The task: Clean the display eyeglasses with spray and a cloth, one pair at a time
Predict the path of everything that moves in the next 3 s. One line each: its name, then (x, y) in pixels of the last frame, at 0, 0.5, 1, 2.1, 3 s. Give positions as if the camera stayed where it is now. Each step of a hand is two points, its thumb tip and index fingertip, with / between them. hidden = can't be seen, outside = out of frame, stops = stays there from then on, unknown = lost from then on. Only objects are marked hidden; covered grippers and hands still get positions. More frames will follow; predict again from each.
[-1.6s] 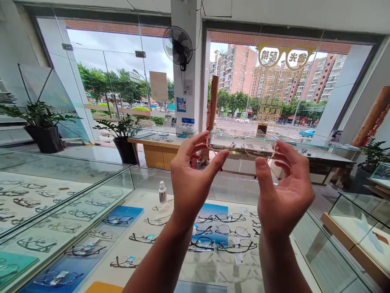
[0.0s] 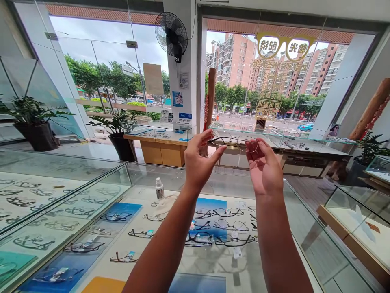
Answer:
thin dark metal-framed eyeglasses: (233, 145) (233, 151) (232, 165) (220, 198) (233, 263)
left hand: (225, 148)/(214, 130) (229, 160)/(227, 139) (228, 167)/(227, 140) (218, 195)/(216, 198) (218, 256)/(222, 260)
right hand: (261, 143)/(258, 140) (244, 153)/(243, 153) (237, 164)/(235, 166) (231, 221)/(224, 205) (280, 275)/(284, 289)

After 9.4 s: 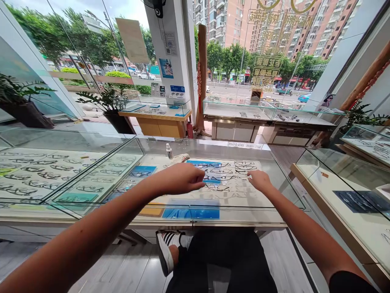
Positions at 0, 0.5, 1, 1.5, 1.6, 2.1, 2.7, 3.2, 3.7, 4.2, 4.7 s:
clear-framed eyeglasses: hidden hidden (214, 153) (214, 153) (215, 153) (219, 157) (221, 157) (225, 152) (232, 149) (231, 149) (225, 152)
small spray bottle: (169, 151) (169, 151) (169, 151) (169, 151) (169, 151) (169, 151) (169, 151) (169, 151) (169, 151) (166, 145) (206, 148)
left hand: (204, 186)/(195, 188) (201, 161)/(193, 168) (213, 152)/(212, 159) (214, 153)/(213, 157) (215, 154)/(214, 158) (212, 152)/(210, 156) (200, 148)/(203, 147) (210, 152)/(209, 155) (173, 145)/(166, 142) (172, 144)/(167, 144) (209, 147)/(209, 145)
right hand: (250, 178)/(248, 177) (246, 165)/(247, 168) (216, 156)/(213, 155) (217, 154)/(216, 156) (218, 155)/(217, 156) (221, 154)/(219, 156) (224, 157)/(222, 159) (228, 151)/(226, 151) (236, 147)/(234, 148) (233, 148)/(231, 149) (227, 150)/(226, 151)

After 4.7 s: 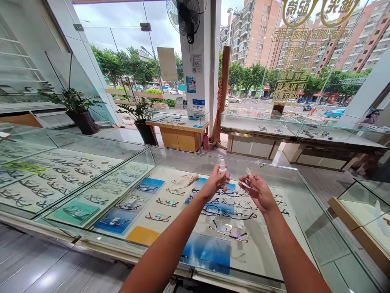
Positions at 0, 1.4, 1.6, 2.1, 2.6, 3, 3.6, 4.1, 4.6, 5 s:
clear-framed eyeglasses: (248, 179) (232, 180) (232, 181) (242, 175) (242, 175) (248, 174) (248, 174) (249, 174) (248, 174) (243, 177)
small spray bottle: (222, 171) hidden hidden (231, 186) (227, 181) (178, 160) (173, 167) stops
beige cleaning cloth: (185, 181) (185, 181) (185, 181) (185, 181) (185, 181) (185, 181) (185, 181) (196, 176) (200, 170) (214, 179)
left hand: (226, 171)/(227, 167) (226, 175)/(223, 190) (227, 175)/(223, 191) (234, 183)/(224, 195) (228, 179)/(224, 188) (183, 163)/(180, 160) (178, 170)/(172, 165) (196, 181)/(199, 170) (203, 161)/(202, 162) (217, 165)/(213, 173)
right hand: (251, 177)/(249, 178) (233, 187)/(232, 190) (233, 187)/(232, 190) (245, 178)/(242, 180) (246, 178)/(243, 179) (252, 175)/(250, 177) (252, 175)/(250, 176) (252, 175)/(251, 176) (252, 175)/(250, 176) (245, 179)/(244, 181)

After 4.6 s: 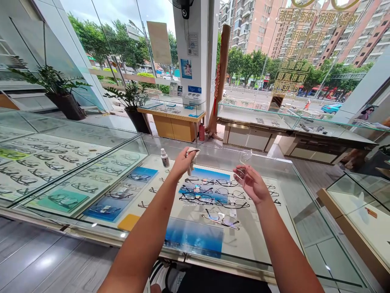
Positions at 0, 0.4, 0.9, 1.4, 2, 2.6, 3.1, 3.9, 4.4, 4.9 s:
clear-framed eyeglasses: (243, 165) (237, 168) (235, 168) (235, 169) (236, 171) (239, 173) (239, 170) (224, 171) (224, 171) (226, 174)
beige cleaning cloth: (191, 160) (206, 169) (211, 171) (213, 174) (222, 183) (230, 184) (222, 173) (215, 173) (217, 173) (229, 165)
left hand: (196, 151)/(196, 153) (210, 156)/(206, 164) (212, 155)/(214, 165) (221, 170)/(212, 168) (222, 172)/(217, 171) (229, 179)/(232, 172) (221, 165)/(221, 162) (223, 172)/(216, 164) (225, 169)/(211, 175) (227, 168)/(228, 173)
right hand: (246, 166)/(244, 168) (239, 170)/(238, 173) (238, 173)/(236, 175) (239, 174)/(236, 175) (241, 176)/(238, 176) (247, 175)/(244, 175) (243, 178)/(240, 179) (227, 181)/(227, 184) (227, 180)/(227, 183) (226, 179)/(224, 182)

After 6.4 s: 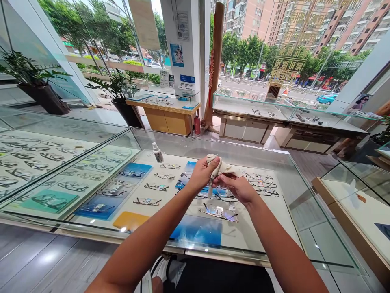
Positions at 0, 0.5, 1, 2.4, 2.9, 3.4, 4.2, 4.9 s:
clear-framed eyeglasses: (218, 174) (223, 171) (225, 175) (224, 162) (228, 167) (229, 164) (224, 166) (225, 156)
beige cleaning cloth: (219, 168) (223, 163) (219, 160) (219, 173) (224, 172) (221, 170) (212, 179) (218, 160)
left hand: (221, 159)/(219, 169) (224, 165)/(223, 165) (211, 150)/(219, 157) (226, 174)/(229, 170) (229, 175)/(232, 169) (227, 168)/(228, 170) (213, 162)/(220, 173) (218, 159)/(224, 159)
right hand: (222, 177)/(218, 174) (222, 174)/(219, 175) (229, 170)/(229, 173) (226, 162)/(223, 162) (230, 163)/(227, 166) (231, 161)/(228, 164) (231, 163)/(231, 164) (232, 156)/(229, 155)

